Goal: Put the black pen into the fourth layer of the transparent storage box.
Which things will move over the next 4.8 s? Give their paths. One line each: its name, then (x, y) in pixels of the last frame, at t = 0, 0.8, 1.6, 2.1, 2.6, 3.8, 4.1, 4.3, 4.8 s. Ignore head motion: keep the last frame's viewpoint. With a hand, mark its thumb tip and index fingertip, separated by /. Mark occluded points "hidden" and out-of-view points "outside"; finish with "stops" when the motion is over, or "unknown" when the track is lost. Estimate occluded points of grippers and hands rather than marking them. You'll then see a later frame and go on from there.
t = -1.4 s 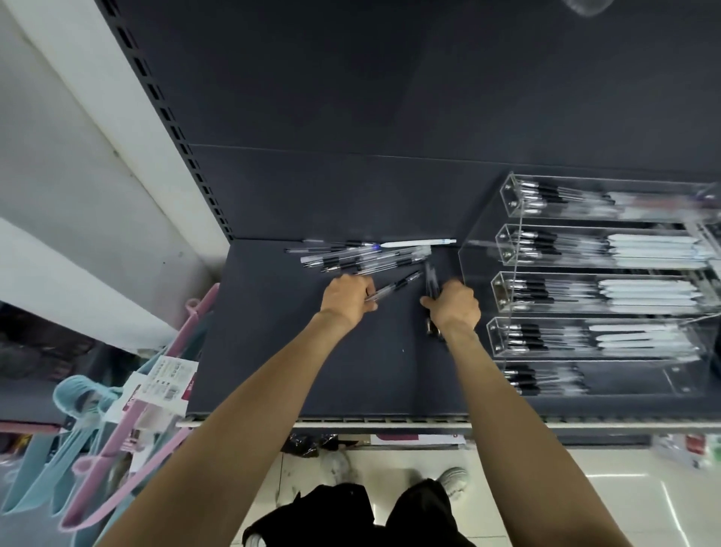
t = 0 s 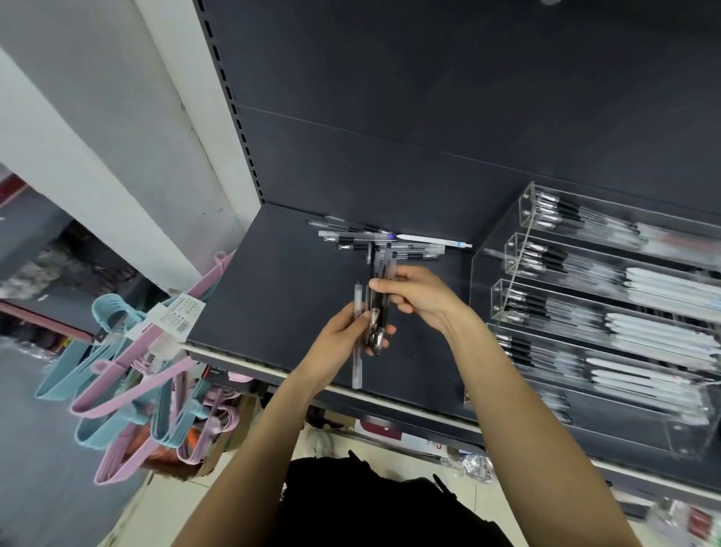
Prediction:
bunch of black gel pens: (376, 299) (357, 314) (342, 283) (328, 288) (286, 277) (543, 365) (609, 352) (581, 316) (582, 301)
frosted translucent pen: (358, 336) (336, 347) (342, 314) (341, 319) (367, 330) (567, 377) (691, 354) outside (685, 240)
left hand: (369, 309)/(384, 306) (360, 321)/(376, 322) (336, 282)/(354, 276) (347, 289)/(355, 280) (306, 282)/(315, 270) (568, 391)/(579, 378) (639, 376)/(648, 358) (621, 339)/(625, 321) (623, 313)/(627, 294)
right hand: (369, 286)/(370, 283) (361, 275)/(358, 266) (375, 300)/(380, 296) (360, 320)/(370, 301) (403, 321)/(400, 311) (576, 384)/(573, 368) (686, 344)/(687, 336) outside (688, 232)/(686, 230)

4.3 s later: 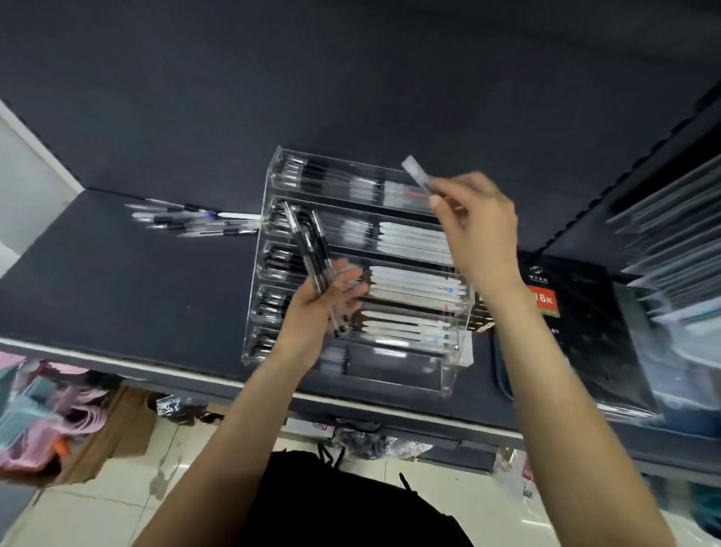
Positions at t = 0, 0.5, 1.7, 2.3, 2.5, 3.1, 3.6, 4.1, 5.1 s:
bunch of black gel pens: (315, 265) (312, 250) (199, 368) (205, 382) (209, 380) (258, 360) (250, 374) (293, 392) (303, 386)
left hand: (342, 281)/(351, 266) (340, 257)/(347, 240) (226, 372)/(237, 357) (228, 379)/(243, 370) (230, 378)/(247, 369) (280, 365)/(298, 343) (266, 373)/(293, 366) (308, 387)/(327, 371) (337, 372)/(334, 364)
right hand: (434, 196)/(427, 181) (421, 185)/(423, 184) (347, 367)/(334, 361) (325, 357)/(297, 347) (309, 349)/(288, 340) (283, 394)/(282, 383) (415, 373)/(391, 365) (424, 371)/(398, 367) (422, 368)/(409, 370)

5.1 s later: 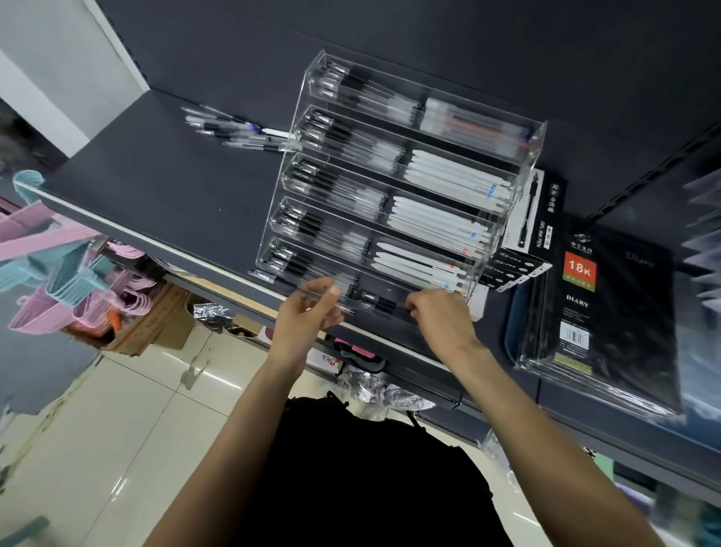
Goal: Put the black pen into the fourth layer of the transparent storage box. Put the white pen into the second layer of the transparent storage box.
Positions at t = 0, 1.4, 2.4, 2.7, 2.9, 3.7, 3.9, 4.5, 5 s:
bunch of black gel pens: (302, 293) (405, 307) hidden hidden hidden hidden hidden hidden hidden
bunch of black and frosted pens: (252, 141) (252, 141) (252, 141) (252, 141) (250, 146) (214, 135) (184, 141) (112, 144) (125, 143)
white pen: (278, 133) (278, 133) (278, 133) (278, 133) (277, 140) (217, 127) (181, 130) (191, 88) (141, 139)
left hand: (336, 288)/(336, 282) (387, 301)/(382, 297) (174, 152)/(177, 133) (200, 129)/(209, 107) (228, 146)/(236, 123) (190, 133)/(206, 129) (162, 145)/(175, 144) (111, 151)/(131, 162) (124, 149)/(154, 155)
right hand: (426, 311)/(412, 310) (448, 321)/(432, 318) (225, 168)/(221, 155) (271, 152)/(279, 126) (269, 160)/(287, 140) (216, 126)/(229, 125) (182, 134)/(196, 135) (191, 104)/(184, 107) (135, 124)/(141, 139)

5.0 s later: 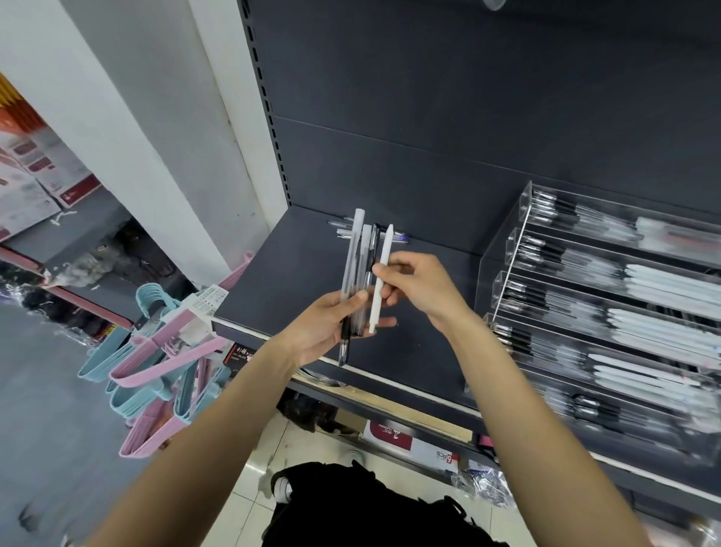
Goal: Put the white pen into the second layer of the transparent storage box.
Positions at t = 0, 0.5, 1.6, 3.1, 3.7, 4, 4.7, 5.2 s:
bunch of black and frosted pens: (356, 282) (342, 300) (324, 315) (330, 282) (399, 279) (466, 304) (547, 405) (586, 399)
white pen: (381, 279) (362, 299) (343, 312) (351, 268) (426, 282) (494, 308) (655, 380) (669, 378)
left hand: (367, 291)/(389, 292) (354, 313)/(378, 311) (344, 317)/(362, 311) (354, 288)/(367, 270) (423, 297)/(439, 285) (489, 329)/(503, 318) (561, 404)/(577, 392) (611, 403)/(617, 383)
right hand: (376, 266)/(375, 277) (353, 268)/(357, 273) (322, 292)/(318, 278) (378, 306)/(375, 308) (435, 325)/(434, 316) (494, 351)/(505, 340) (696, 406)/(687, 398) (691, 382)/(681, 375)

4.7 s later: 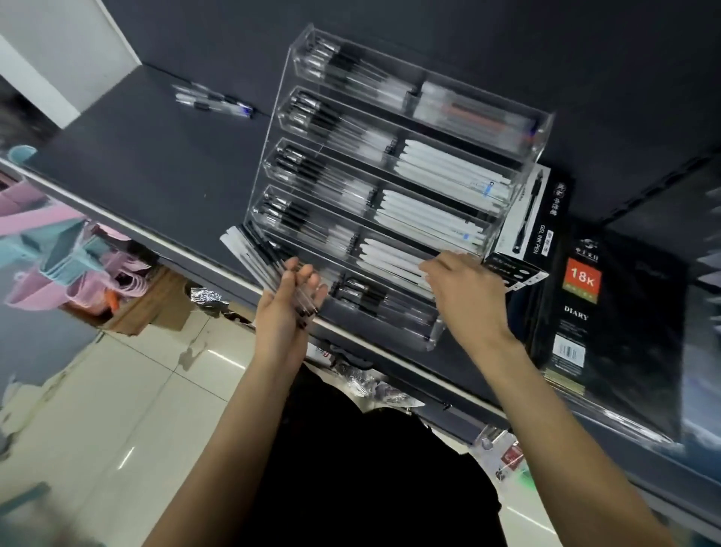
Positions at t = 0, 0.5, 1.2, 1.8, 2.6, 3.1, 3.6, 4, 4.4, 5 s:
bunch of black and frosted pens: (270, 268) (300, 264) (262, 282) (283, 303) (273, 302) (275, 301) (296, 302) (312, 308) (278, 293) (359, 171)
frosted translucent pen: hidden hidden hidden hidden hidden hidden hidden (334, 292) (457, 196) (473, 110)
left hand: (290, 271)/(303, 260) (323, 271)/(338, 253) (284, 289)/(302, 277) (297, 297)/(317, 281) (285, 299)/(303, 294) (280, 296)/(303, 289) (300, 290)/(325, 275) (325, 294)/(347, 277) (272, 277)/(295, 274) (355, 165)/(366, 161)
right hand: (444, 295)/(431, 285) (420, 264)/(416, 257) (436, 304)/(427, 293) (401, 309)/(387, 306) (418, 330)/(403, 317) (431, 335)/(415, 327) (377, 308)/(371, 295) (338, 320)/(336, 301) (479, 216)/(470, 195) (496, 116)/(482, 106)

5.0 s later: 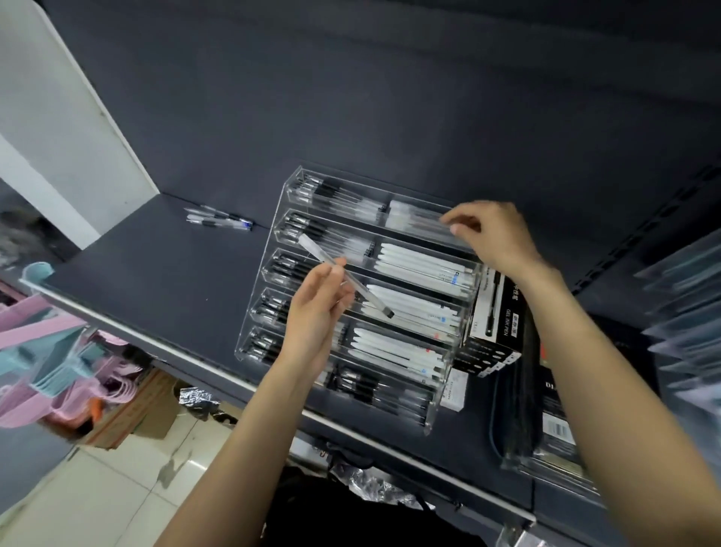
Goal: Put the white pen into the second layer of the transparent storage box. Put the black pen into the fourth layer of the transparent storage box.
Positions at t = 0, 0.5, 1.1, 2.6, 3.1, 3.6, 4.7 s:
bunch of black and frosted pens: (345, 275) (373, 264) (426, 218) hidden hidden hidden hidden
small bunch of pens, one blue-tipped: (220, 218) (220, 218) (220, 218) (220, 218) (206, 217) (199, 242) (96, 261)
left hand: (341, 270)/(350, 267) (370, 259)/(369, 259) (391, 220)/(384, 208) (136, 270)/(130, 253) (155, 243)/(153, 220) (187, 237)/(192, 236) (94, 275)/(117, 268)
right hand: (452, 225)/(441, 218) (407, 236)/(405, 230) (452, 215)/(450, 216) (203, 250)/(200, 236) (209, 228)/(224, 216) (199, 241)/(209, 238) (102, 237)/(109, 232)

